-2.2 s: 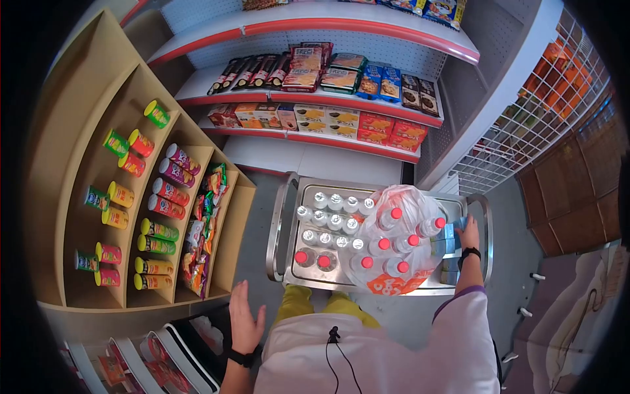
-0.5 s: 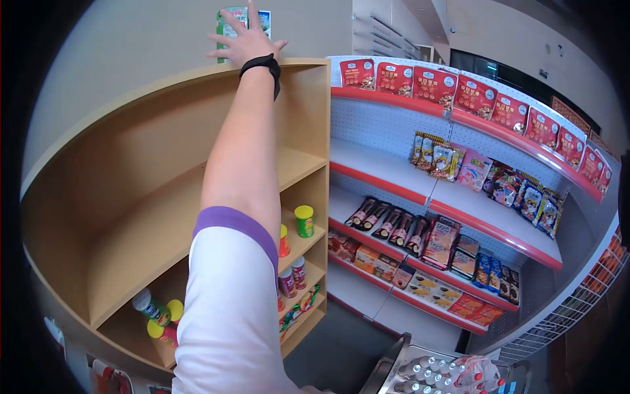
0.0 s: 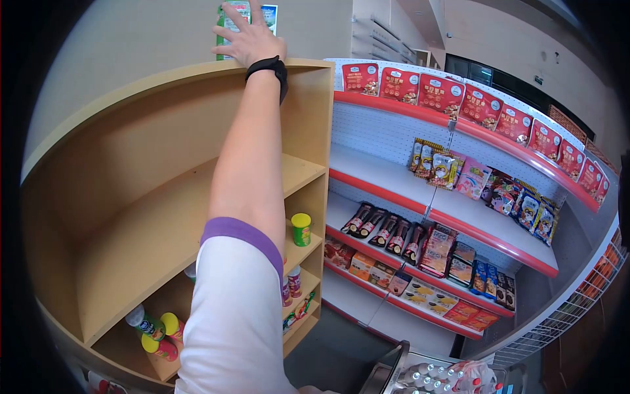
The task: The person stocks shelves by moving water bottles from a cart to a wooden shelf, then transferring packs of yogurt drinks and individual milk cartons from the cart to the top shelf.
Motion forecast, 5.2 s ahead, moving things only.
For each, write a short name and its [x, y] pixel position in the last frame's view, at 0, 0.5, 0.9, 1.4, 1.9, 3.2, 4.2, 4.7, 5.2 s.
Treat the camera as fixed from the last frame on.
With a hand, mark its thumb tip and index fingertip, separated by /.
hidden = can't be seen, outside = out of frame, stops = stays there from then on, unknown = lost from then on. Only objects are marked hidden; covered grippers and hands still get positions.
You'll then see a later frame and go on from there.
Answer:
green and white milk carton: hidden [248, 29] [272, 20] [361, 259] [413, 391] outside outside stops

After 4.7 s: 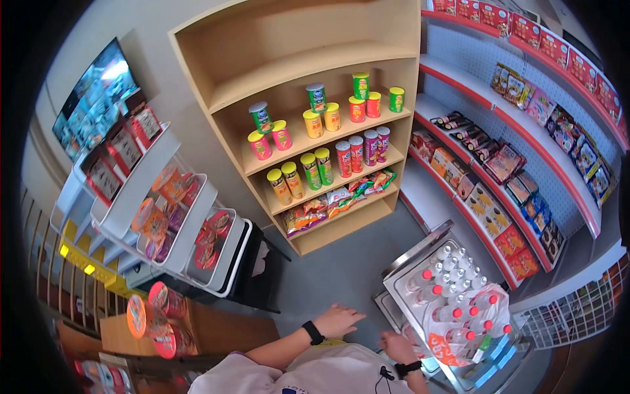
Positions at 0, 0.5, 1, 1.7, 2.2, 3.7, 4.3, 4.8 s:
four-pack of white AD yogurt drinks: [445, 283] [445, 283] [445, 283] [445, 283] [445, 283] [446, 275] [446, 272] [448, 229]
left hand: [353, 330]/[364, 316] [402, 364]/[410, 348] [389, 363]/[399, 348] [294, 302]/[299, 288] [327, 281]/[332, 267] [344, 278]/[346, 263] [346, 272]/[349, 260] [404, 231]/[402, 189]
right hand: [381, 341]/[383, 333] [415, 365]/[416, 356] [423, 353]/[423, 346] [443, 291]/[451, 283] [447, 292]/[452, 282] [445, 293]/[450, 284] [458, 285]/[465, 275] [465, 227]/[469, 219]

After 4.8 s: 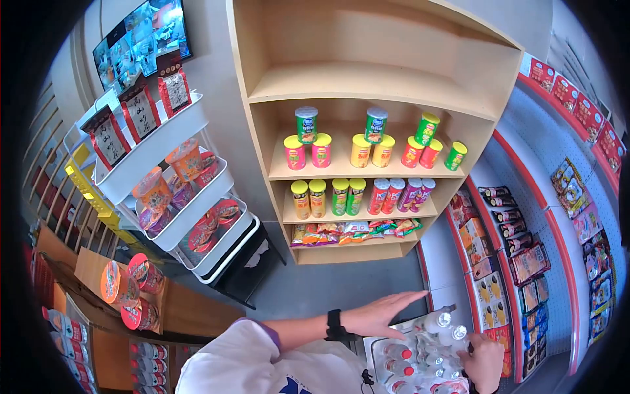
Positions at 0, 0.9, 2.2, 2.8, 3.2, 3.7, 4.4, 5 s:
four-pack of white AD yogurt drinks: [448, 340] [310, 72] [301, 66] stops
four-pack of white AD yogurt drinks: [436, 353] [436, 353] [436, 353] [436, 353] [432, 351] [437, 355] [461, 185] [378, 66]
left hand: [405, 335]/[425, 291] [287, 55]/[283, 51] [307, 149]/[303, 136] [353, 287]/[367, 281] [346, 310]/[359, 303] [338, 303]/[350, 294] [323, 271]/[330, 259] [245, 261]/[245, 249]
right hand: [464, 352]/[473, 345] [390, 209]/[393, 175] [447, 306]/[460, 296] [435, 376]/[445, 371] [429, 362]/[441, 355] [441, 360]/[448, 357] [487, 179]/[484, 164] [386, 52]/[382, 50]

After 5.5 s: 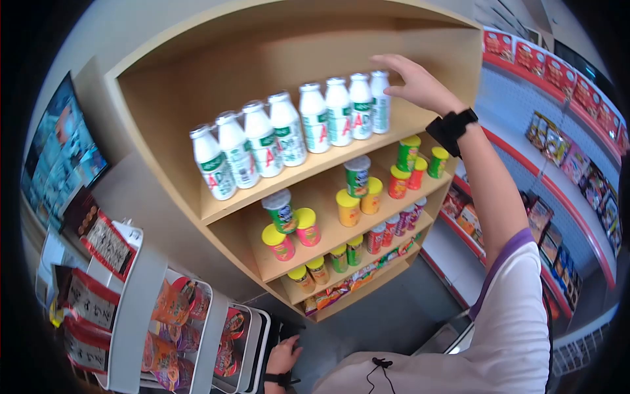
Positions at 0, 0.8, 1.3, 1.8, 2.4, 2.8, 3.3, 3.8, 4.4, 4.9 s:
four-pack of white AD yogurt drinks: [345, 110] [345, 110] [345, 110] [345, 110] [345, 110] [345, 110] [345, 110] [345, 110] [345, 109] [361, 103]
four-pack of white AD yogurt drinks: [499, 338] [499, 338] [495, 336] [494, 333] [533, 213] [449, 95] [437, 92] [432, 92] stops
left hand: [301, 349]/[298, 337] [398, 335]/[406, 323] [409, 364]/[416, 353] [400, 365]/[405, 351] [347, 209]/[348, 180] [326, 191]/[324, 164] [325, 191]/[324, 166] [321, 188]/[322, 167] stops
right hand: [387, 90]/[373, 62] [454, 358]/[453, 353] [513, 339]/[519, 329] [506, 340]/[511, 330] [554, 211]/[548, 195] [456, 82]/[440, 69] [441, 79]/[425, 71] [439, 79]/[425, 71] [377, 93]/[358, 77] [385, 83]/[377, 73]

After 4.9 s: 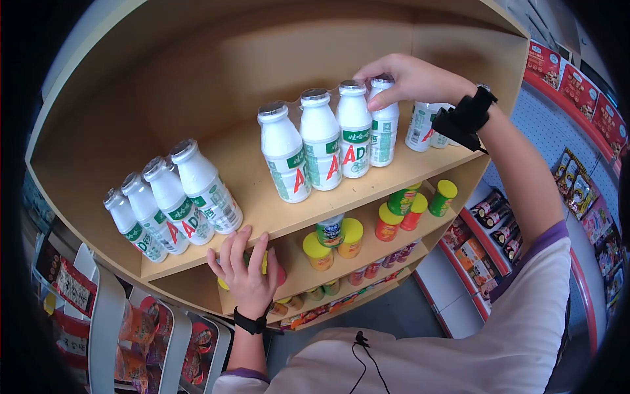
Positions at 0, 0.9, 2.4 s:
four-pack of white AD yogurt drinks: [331, 138] [329, 136] [398, 228]
left hand: [265, 255]/[262, 236] [269, 255]/[266, 236] [348, 340]/[345, 323]
right hand: [371, 109]/[362, 89] [372, 111]/[354, 88] outside

